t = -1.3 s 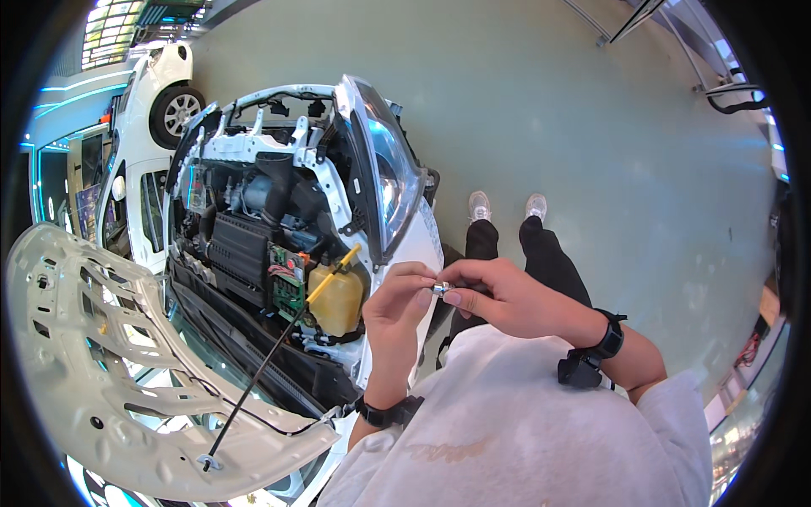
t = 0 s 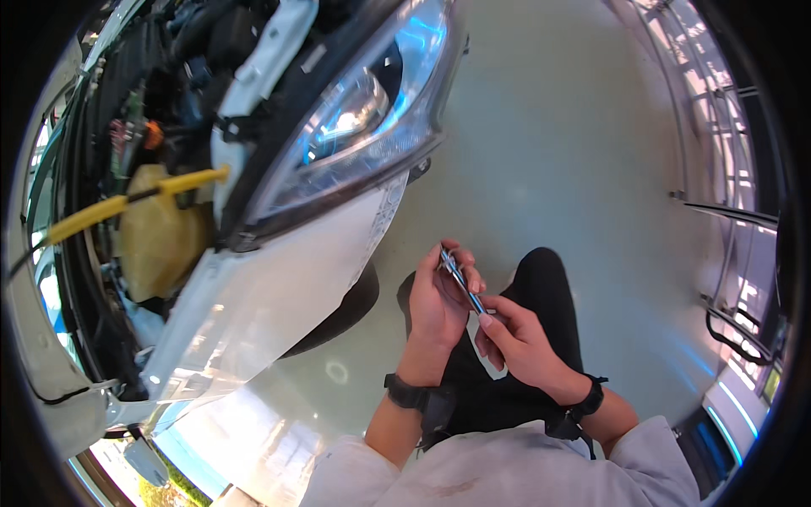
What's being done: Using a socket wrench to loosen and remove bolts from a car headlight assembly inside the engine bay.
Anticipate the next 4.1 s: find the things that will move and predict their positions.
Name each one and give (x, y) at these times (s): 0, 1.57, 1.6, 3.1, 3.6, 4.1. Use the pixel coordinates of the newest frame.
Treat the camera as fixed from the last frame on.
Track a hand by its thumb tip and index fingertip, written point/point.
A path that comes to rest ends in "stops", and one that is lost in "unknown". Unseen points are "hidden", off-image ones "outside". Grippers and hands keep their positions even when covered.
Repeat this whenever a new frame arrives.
chrome socket wrench extension with bolt in its tip: (464, 284) (436, 245) stops
left hand: (433, 241)/(453, 238) (391, 202)/(416, 196) (392, 203)/(416, 199) (400, 199)/(419, 195) (391, 197)/(416, 185) (386, 196)/(410, 183)
right hand: (484, 311)/(469, 303) (484, 244)/(471, 221) (492, 229)/(475, 210) (468, 115)/(427, 115) (455, 100)/(421, 94) (464, 90)/(419, 91)

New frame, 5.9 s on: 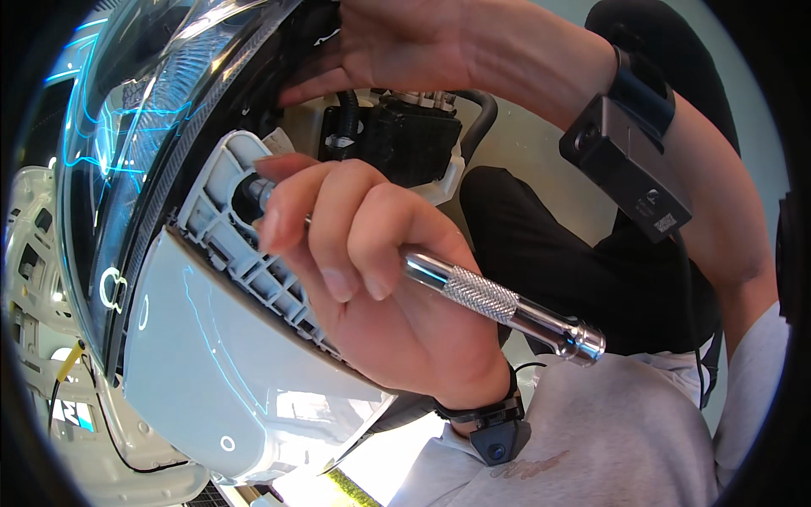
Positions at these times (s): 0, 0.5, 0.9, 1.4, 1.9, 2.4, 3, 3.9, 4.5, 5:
chrome socket wrench extension with bolt in its tip: (421, 267) (422, 284) (416, 291) (406, 270) (401, 305) (377, 345) (374, 334) (387, 301) (366, 319) (378, 329)
left hand: (254, 214)/(251, 181) (278, 217)/(279, 176) (271, 227)/(267, 187) (278, 219)/(278, 214) (266, 232)/(254, 205) (238, 244)/(234, 207) (236, 256)/(230, 243) (256, 234)/(257, 279) (233, 255)/(233, 241) (249, 264)/(239, 225)
right hand: outside/(266, 35) outside/(257, 39) outside/(244, 32) outside/(253, 45) outside/(259, 41) outside/(242, 43) (249, 9)/(247, 60) outside/(240, 33) outside/(236, 43) outside/(235, 34)

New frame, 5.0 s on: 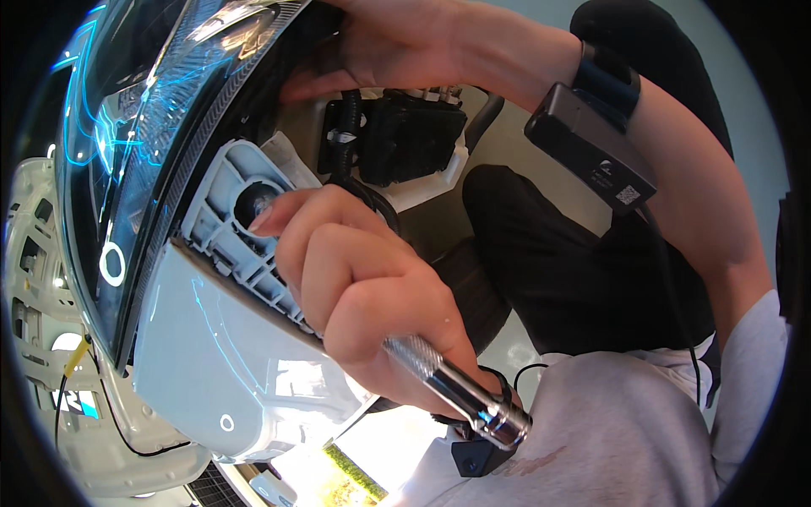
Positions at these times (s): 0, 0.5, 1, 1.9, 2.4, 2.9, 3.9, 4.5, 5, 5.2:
chrome socket wrench extension with bolt in its tip: (383, 330) (378, 332) (383, 335) (408, 312) (402, 308) (389, 334) (407, 298) (437, 266) (461, 257) (455, 265)
left hand: (259, 270)/(248, 233) (260, 277)/(245, 242) (272, 266)/(253, 241) (274, 265)/(278, 230) (275, 257)/(290, 239) (264, 281)/(275, 249) (301, 261)/(328, 210) (321, 256)/(353, 158) (325, 252)/(382, 161) (323, 249)/(397, 208)
right hand: outside/(236, 39) outside/(219, 32) outside/(230, 38) outside/(244, 28) outside/(241, 29) outside/(236, 32) outside/(238, 35) outside/(226, 45) outside/(233, 33) outside/(244, 42)

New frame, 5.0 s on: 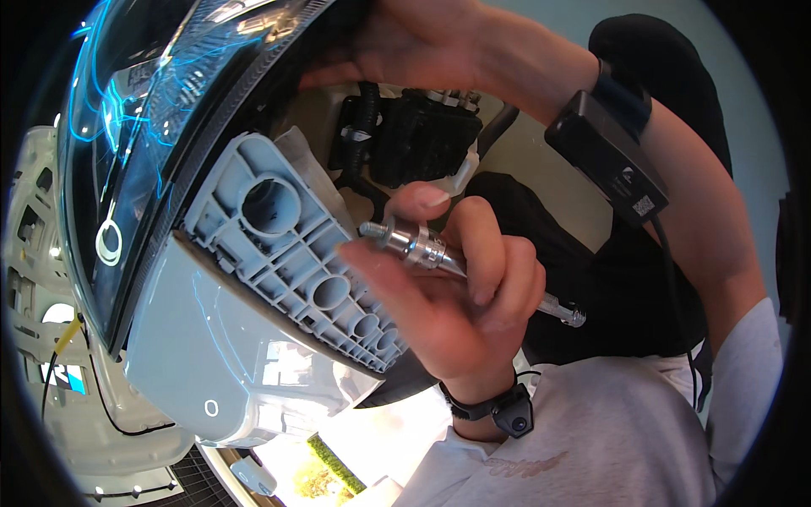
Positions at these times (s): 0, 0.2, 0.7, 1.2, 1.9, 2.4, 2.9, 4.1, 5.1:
chrome socket wrench extension with bolt in its tip: (471, 274) (466, 283) (463, 286) (450, 289) (492, 324) (523, 309) (577, 271) hidden hidden
left hand: (331, 251)/(403, 165) (330, 249)/(414, 219) (352, 239)/(398, 209) (323, 227)/(331, 213) (330, 270)/(331, 209) (333, 277)/(401, 196) (355, 200)/(470, 119) unknown
right hand: outside/(256, 10) outside/(267, 21) outside/(310, 39) (546, 337)/(529, 305) (585, 362)/(566, 318) (590, 343)/(582, 301) (643, 323)/(619, 289) unknown

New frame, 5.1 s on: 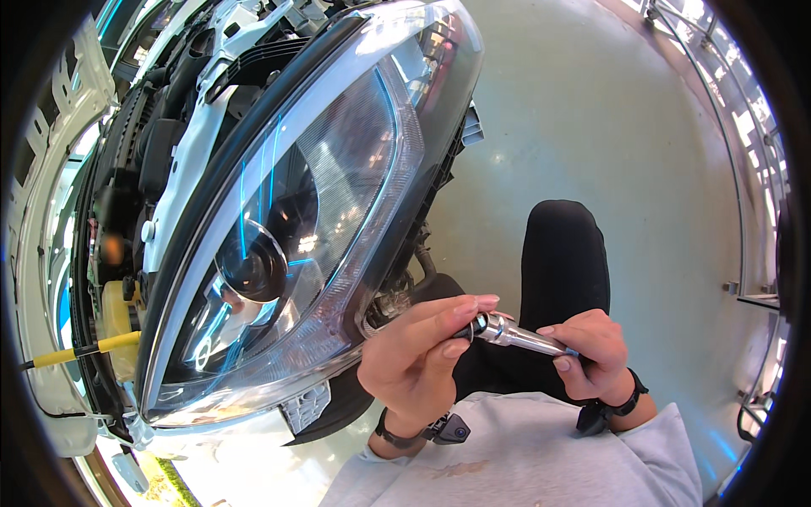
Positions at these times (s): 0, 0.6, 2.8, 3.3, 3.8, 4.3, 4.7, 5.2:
chrome socket wrench extension with bolt in its tip: (527, 340) (531, 358) (389, 425) (379, 415) (368, 419) (390, 417) (412, 422) (408, 486)
left hand: (464, 340)/(462, 298) (471, 347)/(473, 326) (311, 391)/(338, 373) outside/(259, 488) (132, 367)/(81, 288) (145, 247)/(122, 124) (146, 195)/(156, 189) (164, 243)/(173, 184)
right hand: (552, 350)/(540, 326) (560, 360)/(545, 340) (418, 444)/(405, 421) (408, 442)/(395, 422) (402, 442)/(388, 417) (418, 437)/(406, 416) (441, 442)/(432, 417) (444, 502)/(443, 475)

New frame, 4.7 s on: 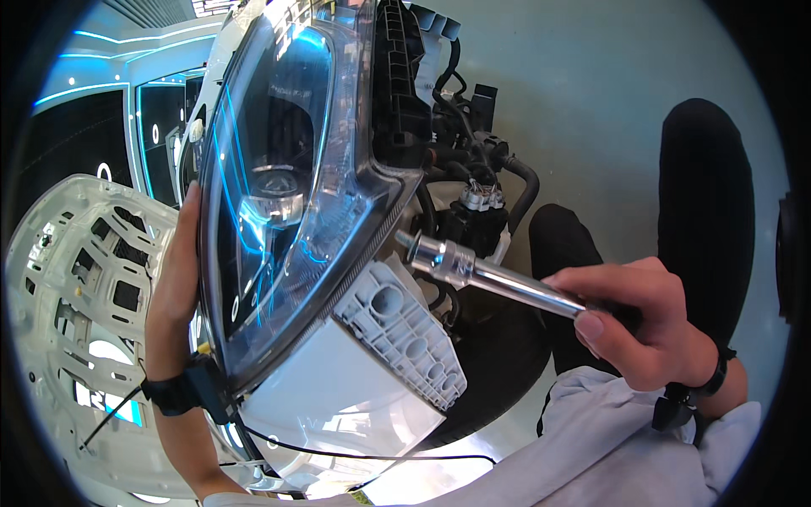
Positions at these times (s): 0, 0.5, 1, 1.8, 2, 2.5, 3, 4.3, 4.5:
chrome socket wrench extension with bolt in its tip: (522, 289) (443, 327) outside (489, 392) (511, 384) (522, 361) (548, 352) (526, 374) (515, 373)
left hand: (198, 184)/(223, 200) (218, 207)/(226, 181) (290, 9)/(274, 12) outside (266, 4)/(279, 1) (235, 21)/(245, 28) outside (353, 241)/(351, 229) (344, 253)/(350, 227)
right hand: (582, 313)/(547, 269) (571, 390)/(524, 290) outside (529, 430)/(539, 390) (542, 424)/(555, 382) (553, 408)/(560, 360) (570, 403)/(582, 348) (546, 412)/(552, 373) (540, 412)/(543, 376)

